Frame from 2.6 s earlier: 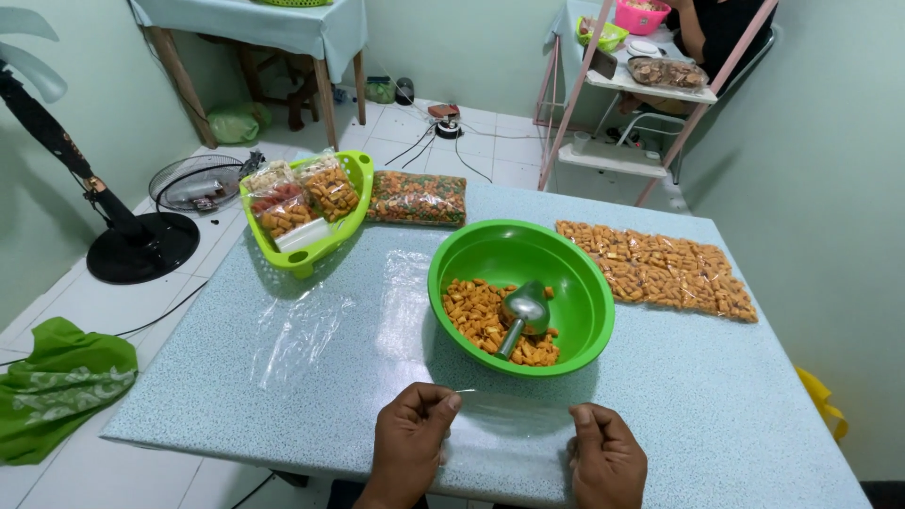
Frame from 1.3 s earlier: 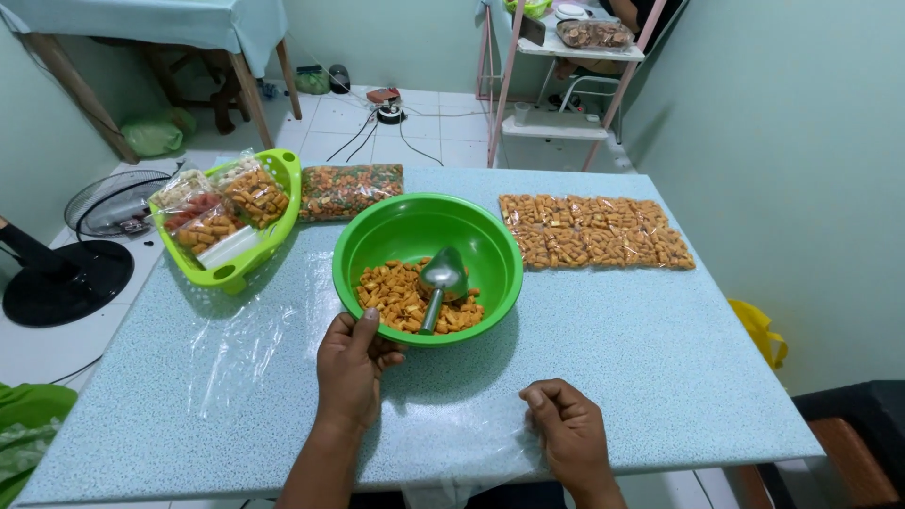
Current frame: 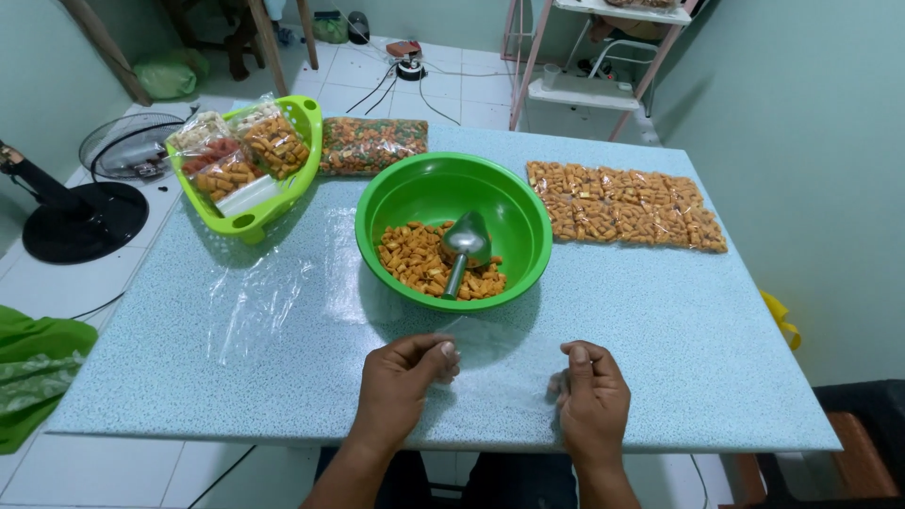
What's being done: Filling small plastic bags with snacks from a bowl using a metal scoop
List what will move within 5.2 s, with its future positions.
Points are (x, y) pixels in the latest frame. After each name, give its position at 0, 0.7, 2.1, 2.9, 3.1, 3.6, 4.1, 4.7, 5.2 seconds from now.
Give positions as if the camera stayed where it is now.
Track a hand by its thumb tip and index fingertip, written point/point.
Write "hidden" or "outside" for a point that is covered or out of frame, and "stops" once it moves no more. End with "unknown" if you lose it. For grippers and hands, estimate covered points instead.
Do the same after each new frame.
small clear plastic bag: (506, 389) (475, 413) (511, 401) (515, 409) (514, 407) (516, 380) (608, 338) (533, 335) (527, 331)
left hand: (449, 351)/(454, 339) (454, 377)/(458, 378) (494, 367)/(491, 384) (509, 377)/(507, 386) (506, 374)/(505, 382) (483, 354)/(478, 331) (519, 374)/(523, 358) (502, 351)/(510, 336) (512, 359)/(503, 354)
right hand: (577, 351)/(560, 352) (563, 377)/(535, 356) (539, 352)/(535, 348) (522, 363)/(529, 374) (524, 366)/(521, 364) (562, 343)/(558, 350) (583, 357)/(590, 352) (520, 371)/(522, 348) (495, 383)/(512, 364)

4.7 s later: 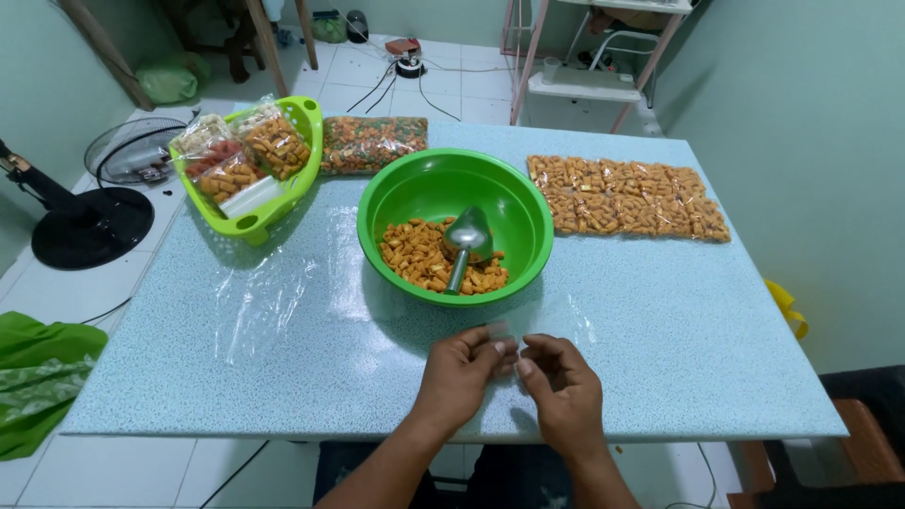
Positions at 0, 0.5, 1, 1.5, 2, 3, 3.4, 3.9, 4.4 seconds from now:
left hand: (504, 341)/(511, 327) (513, 349)/(505, 344) (499, 349)/(501, 335) (508, 356)/(502, 336) (514, 361)/(511, 344) (513, 366)/(514, 344) (511, 361)/(511, 348) (506, 355)/(507, 344) (504, 359)/(505, 341)
right hand: (522, 361)/(524, 338) (497, 372)/(514, 354) (504, 363)/(515, 355) (513, 361)/(520, 353) (510, 364)/(517, 351) (513, 353)/(512, 361) (515, 353)/(520, 358) (503, 366)/(514, 360) (504, 371)/(509, 373)

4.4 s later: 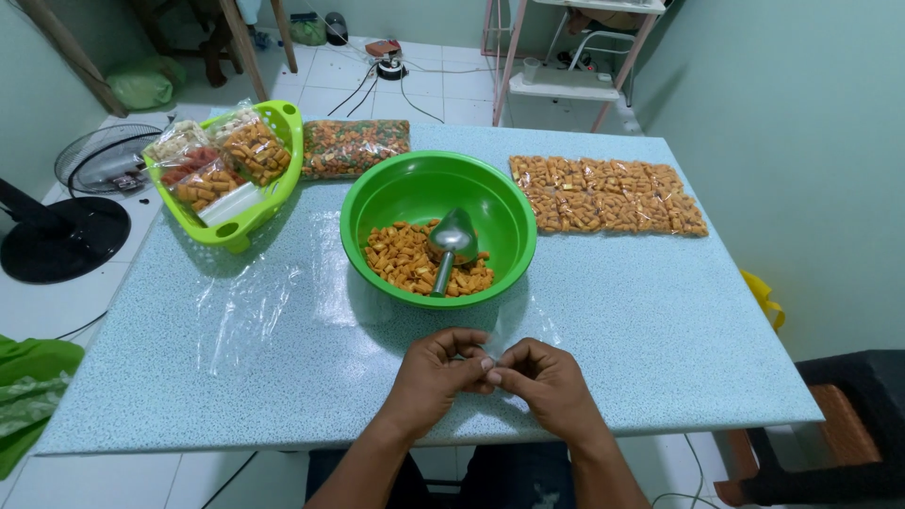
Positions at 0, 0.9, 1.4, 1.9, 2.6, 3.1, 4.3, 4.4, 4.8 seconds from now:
small clear plastic bag: (512, 334) (509, 331) (506, 332) (498, 338) (507, 342) (513, 356) stops
left hand: (491, 361)/(491, 343) (491, 358)/(493, 342) (486, 354)/(488, 333) (478, 339)/(482, 334) (502, 349)/(503, 347) (506, 346)/(502, 361) (498, 337)/(500, 324) (496, 337)/(498, 317) (495, 344)/(488, 327)
right hand: (491, 373)/(496, 374) (489, 373)/(494, 369) (505, 356)/(511, 359) (504, 358)/(518, 369) (517, 352)/(521, 345) (525, 360)/(527, 353) (514, 353)/(514, 352) (519, 352)/(518, 354) (522, 363)/(523, 370)

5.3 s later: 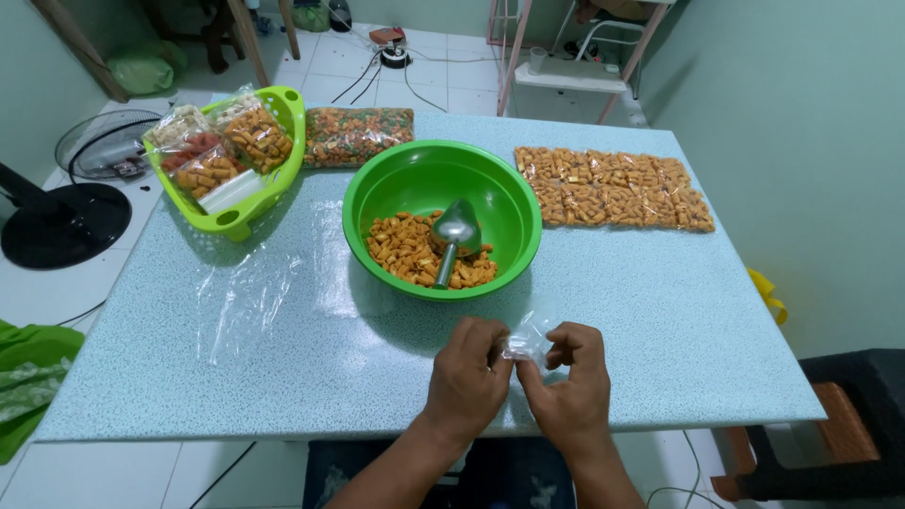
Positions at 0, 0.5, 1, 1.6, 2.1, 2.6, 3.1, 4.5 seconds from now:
small clear plastic bag: (525, 345) (523, 345) (527, 347) (533, 379) (521, 368) (504, 366) (504, 358) (515, 352)
metal scoop: (454, 232) (454, 232) (454, 232) (454, 232) (454, 232) (454, 232) (454, 232) (463, 248)
left hand: (504, 349)/(505, 336) (503, 362)/(517, 331) (505, 368)/(515, 319) (512, 397)/(531, 342) (505, 382)/(520, 360) (506, 379)/(495, 385) (519, 384)/(510, 392) (513, 356)/(518, 336)
right hand: (524, 356)/(548, 339) (536, 336)/(548, 334) (538, 343)/(544, 341) (534, 363)/(545, 357) (517, 404)/(522, 370) (525, 372)/(506, 350) (518, 357)/(502, 339) (464, 236)/(443, 224)

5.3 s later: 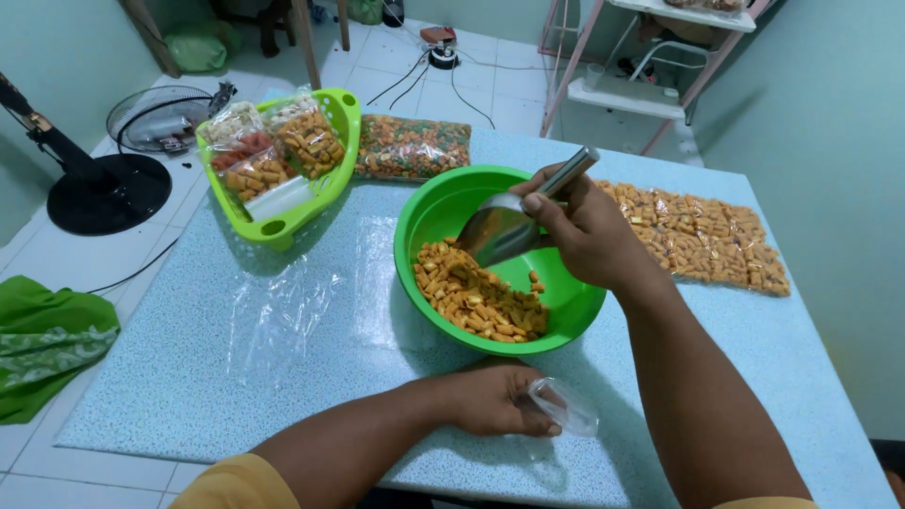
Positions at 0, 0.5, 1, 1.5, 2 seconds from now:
metal scoop: (509, 226) (491, 259) (514, 204) (501, 213) (526, 238)
right hand: (526, 202)/(516, 202) (501, 231)/(497, 225) (531, 166)/(533, 172) (505, 191)/(515, 189) (547, 184)/(548, 201)

